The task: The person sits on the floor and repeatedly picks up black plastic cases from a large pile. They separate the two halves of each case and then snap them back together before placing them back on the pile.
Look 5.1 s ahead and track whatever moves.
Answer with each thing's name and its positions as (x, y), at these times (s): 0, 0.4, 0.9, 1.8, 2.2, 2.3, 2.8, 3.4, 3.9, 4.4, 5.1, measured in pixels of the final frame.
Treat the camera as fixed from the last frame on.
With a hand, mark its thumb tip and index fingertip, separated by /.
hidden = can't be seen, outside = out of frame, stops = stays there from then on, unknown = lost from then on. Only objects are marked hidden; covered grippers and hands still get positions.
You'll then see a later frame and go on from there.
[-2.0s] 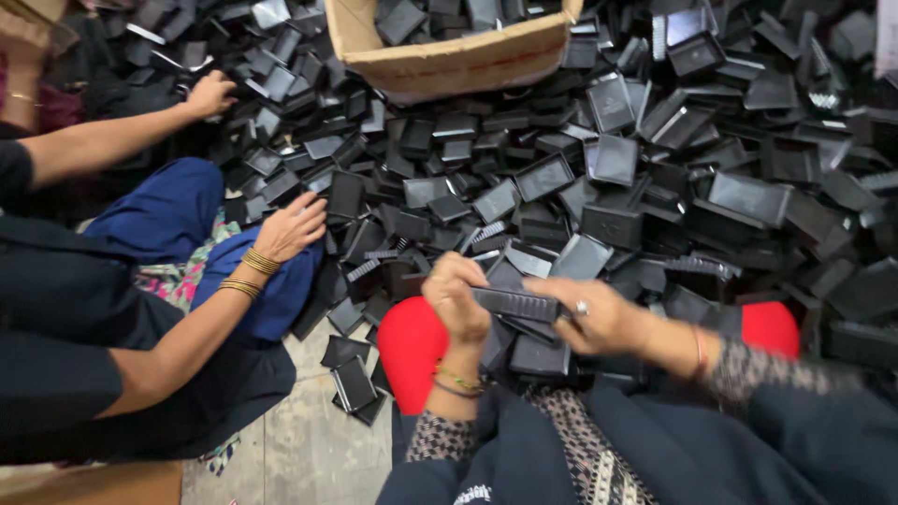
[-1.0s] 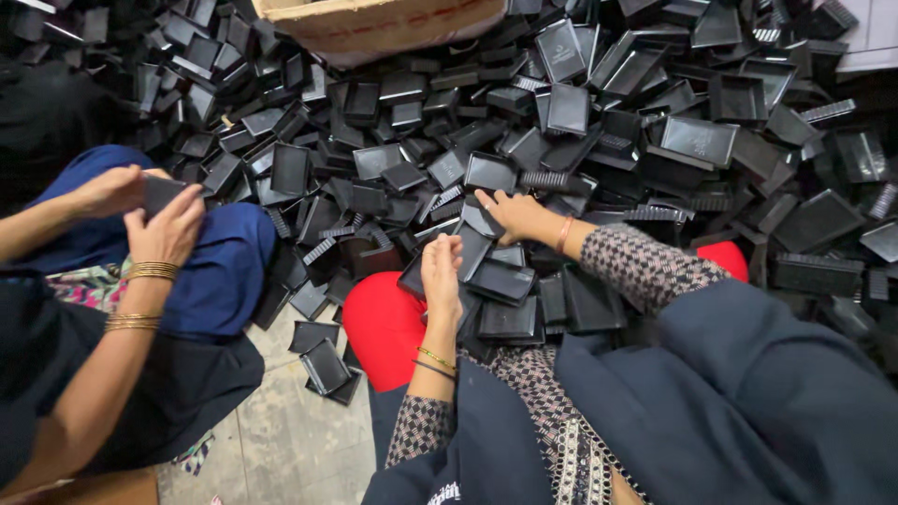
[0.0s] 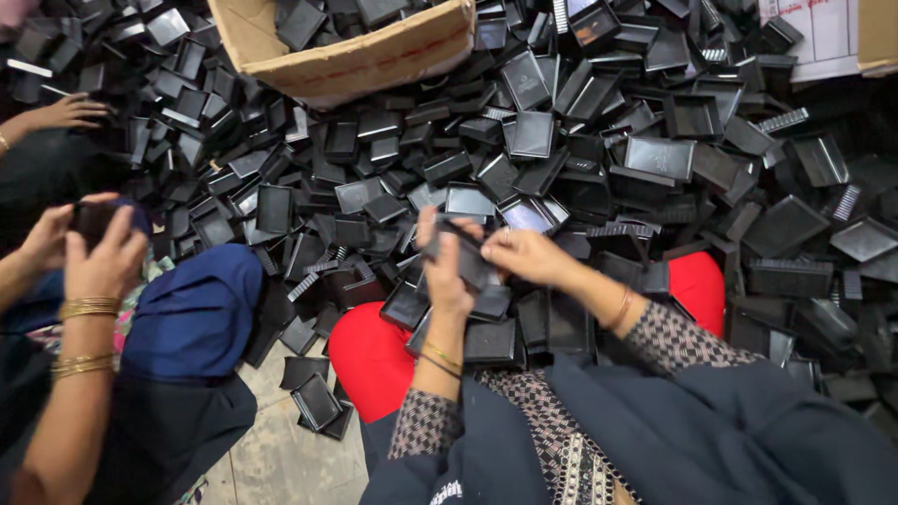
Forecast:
black plastic case half: (457, 252) (413, 296) (460, 254) (452, 276) hidden hidden hidden hidden hidden hidden hidden
black plastic case half: (470, 201) (456, 216) (471, 246) (453, 271) hidden hidden hidden hidden hidden hidden hidden
black plastic case half: hidden hidden hidden hidden hidden hidden (419, 277) (402, 309) (455, 263) (439, 280) hidden
black plastic case half: hidden hidden hidden hidden hidden hidden hidden (453, 197) (464, 255) (444, 274) hidden
left hand: (446, 242)/(430, 215) (382, 267)/(387, 263) (452, 235)/(461, 236) (445, 258)/(424, 217) (373, 272)/(367, 257) (381, 279)/(376, 269) (411, 263)/(383, 250) (372, 281)/(369, 278) (417, 234)/(424, 215) (390, 254)/(426, 241) (319, 280)/(346, 254)
right hand: (494, 234)/(492, 237) (466, 224)/(463, 193) (485, 288)/(483, 248) (483, 277)/(469, 256) (420, 72)/(430, 67) (449, 145)/(454, 142) (426, 252)/(428, 246) (451, 215)/(456, 209) (474, 277)/(471, 239) (466, 310)/(455, 264) unknown

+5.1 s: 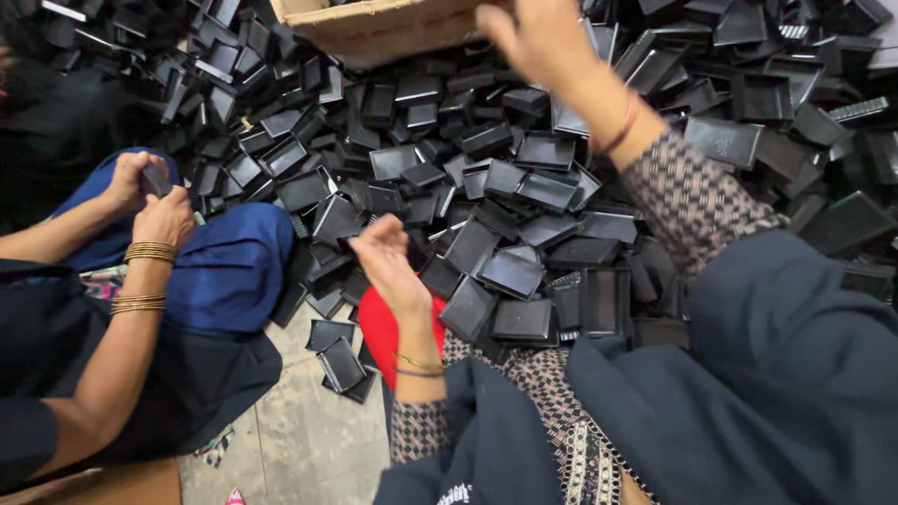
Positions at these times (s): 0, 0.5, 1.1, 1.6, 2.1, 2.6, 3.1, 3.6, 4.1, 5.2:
black plastic case half: hidden (467, 250) (500, 242) (483, 237) (497, 242) hidden hidden hidden hidden hidden
black plastic case half: hidden hidden hidden hidden hidden (486, 136) (495, 150) (430, 268) (506, 211) (485, 230)
black plastic case half: hidden hidden hidden hidden hidden hidden hidden (525, 224) (514, 203) (488, 223)
left hand: (356, 245)/(383, 221) (465, 244)/(446, 233) (484, 226)/(491, 220) (436, 217)/(471, 201) (443, 217)/(476, 220) (372, 236)/(398, 210) (427, 232)/(439, 224) (410, 248)/(401, 234) (503, 212)/(505, 208) (499, 220)/(467, 190)

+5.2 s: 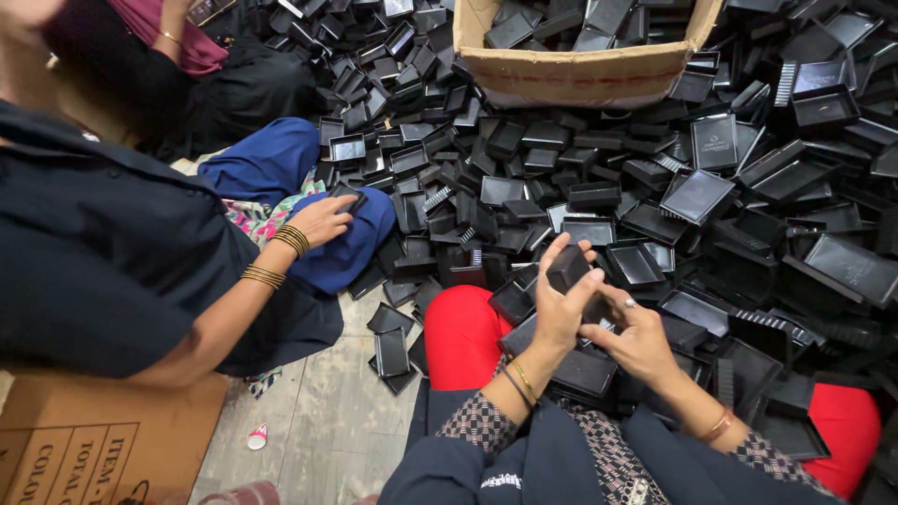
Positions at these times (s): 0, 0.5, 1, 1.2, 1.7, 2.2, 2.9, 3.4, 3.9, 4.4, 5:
black plastic case half: (574, 278) (576, 298) hidden hidden hidden hidden hidden hidden hidden hidden hidden
black plastic case half: (578, 274) (581, 295) hidden hidden hidden hidden hidden hidden hidden hidden hidden
black plastic case half: hidden hidden hidden (614, 271) (476, 295) (585, 300) (579, 314) (569, 307) hidden hidden hidden
black plastic case half: hidden hidden (580, 320) (580, 320) (580, 320) (599, 288) (592, 313) (574, 304) hidden hidden hidden
black plastic case half: hidden hidden hidden hidden hidden hidden hidden hidden hidden (523, 299) (545, 305)
left hand: (592, 273)/(569, 237) (563, 285)/(555, 265) (502, 277)/(499, 266) (510, 289)/(508, 280) (456, 276)/(454, 255) (591, 299)/(575, 283) (537, 269)/(568, 260) (571, 295)/(560, 253) (474, 282)/(466, 269) (533, 294)/(525, 274) (538, 281)/(550, 275)

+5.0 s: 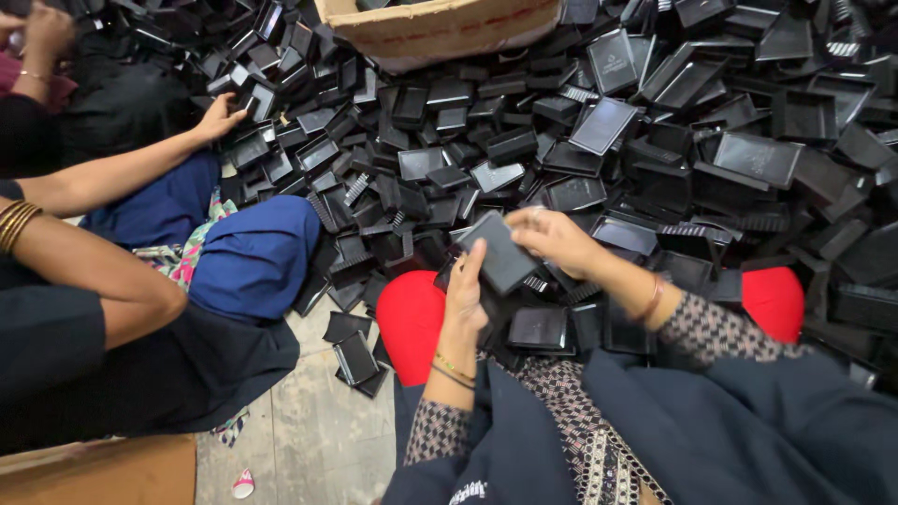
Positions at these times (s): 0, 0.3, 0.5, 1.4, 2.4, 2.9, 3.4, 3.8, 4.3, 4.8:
black plastic case half: (490, 267) (506, 275) (497, 257) hidden hidden hidden hidden hidden hidden hidden
black plastic case half: (498, 251) (522, 229) (507, 247) hidden hidden hidden hidden hidden hidden hidden
black plastic case half: hidden hidden hidden hidden (392, 285) (523, 263) (502, 260) (525, 265) hidden hidden
black plastic case half: hidden hidden hidden hidden hidden (535, 247) (508, 254) (527, 260) hidden hidden
left hand: (477, 245)/(487, 236) (459, 231)/(507, 220) (447, 230)/(490, 216) (379, 259)/(407, 231) (372, 271)/(362, 256) (497, 228)/(528, 233) (446, 234)/(475, 214) (464, 235)/(496, 244) (377, 267)/(396, 248) (437, 253)/(417, 239)
right hand: (512, 233)/(509, 219) (527, 261)/(532, 214) (523, 276)/(516, 239) (511, 39)/(522, 36) (469, 238)/(470, 208) (564, 234)/(548, 213) (517, 289)/(513, 250) (533, 292)/(531, 260) (499, 152)/(505, 146) (495, 249)/(484, 226)

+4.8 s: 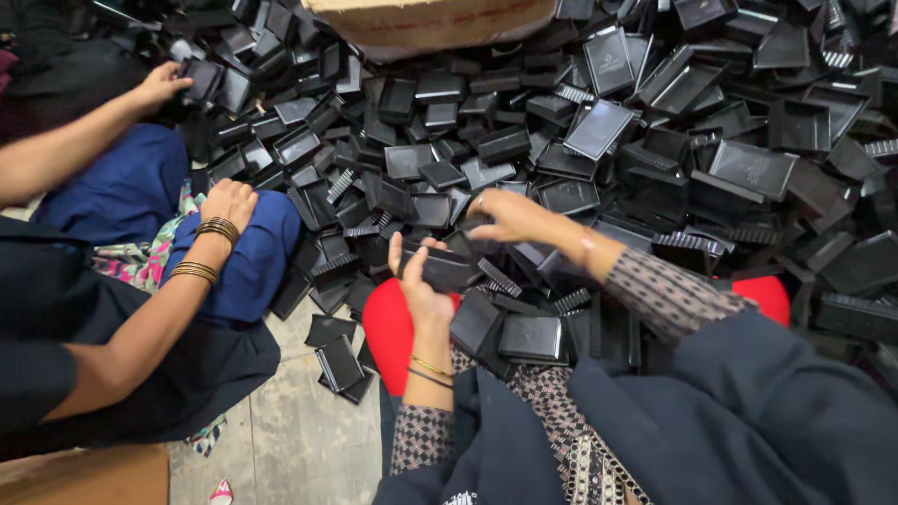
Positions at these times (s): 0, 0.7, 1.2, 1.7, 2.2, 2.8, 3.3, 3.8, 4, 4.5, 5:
black plastic case half: (438, 267) (512, 220) (518, 251) (508, 255) hidden hidden hidden hidden hidden hidden hidden
black plastic case half: (477, 231) (525, 211) (527, 249) (514, 252) hidden hidden hidden hidden hidden hidden hidden
black plastic case half: hidden hidden hidden hidden hidden (493, 267) (445, 257) (476, 261) (495, 274) (514, 222) (503, 241)
black plastic case half: hidden hidden hidden hidden hidden hidden (518, 254) (567, 223) (584, 235) (524, 218) (512, 239)
left hand: (426, 254)/(404, 238) (513, 224)/(509, 232) (473, 217)/(503, 201) (511, 238)/(491, 195) (410, 248)/(403, 235) (472, 255)/(492, 234) (406, 264)/(432, 243) (479, 258)/(467, 217) (498, 238)/(497, 231) (496, 210)/(503, 213) (496, 220)/(490, 199)
right hand: (485, 250)/(474, 226) (526, 254)/(547, 199) (534, 289)/(537, 240) (537, 262)/(522, 242) unknown

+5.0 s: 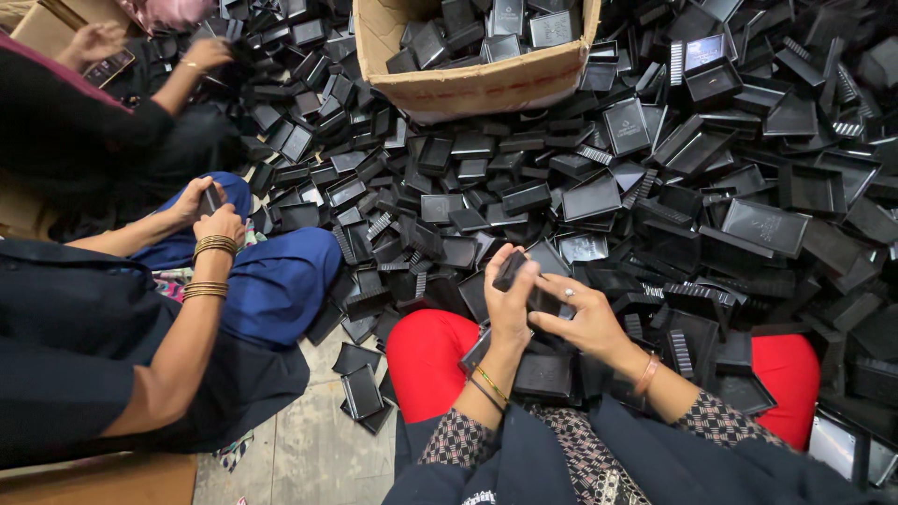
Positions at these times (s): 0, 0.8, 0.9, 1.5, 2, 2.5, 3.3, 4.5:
black plastic case half: hidden hidden hidden (465, 304) (490, 277) (515, 287) hidden hidden
black plastic case half: hidden hidden hidden hidden (508, 265) (524, 283) hidden hidden
left hand: (517, 264)/(513, 246) (425, 289)/(422, 281) (419, 295)/(416, 291) (444, 281)/(427, 267) (500, 278)/(483, 269) (468, 254)/(500, 238) (380, 279)/(411, 252) (460, 287)/(481, 294)
right hand: (539, 320)/(540, 279) (533, 138)/(541, 139) (524, 236)/(535, 228) (473, 292)/(483, 295) (517, 277)/(525, 260) (529, 319)/(529, 280) unknown

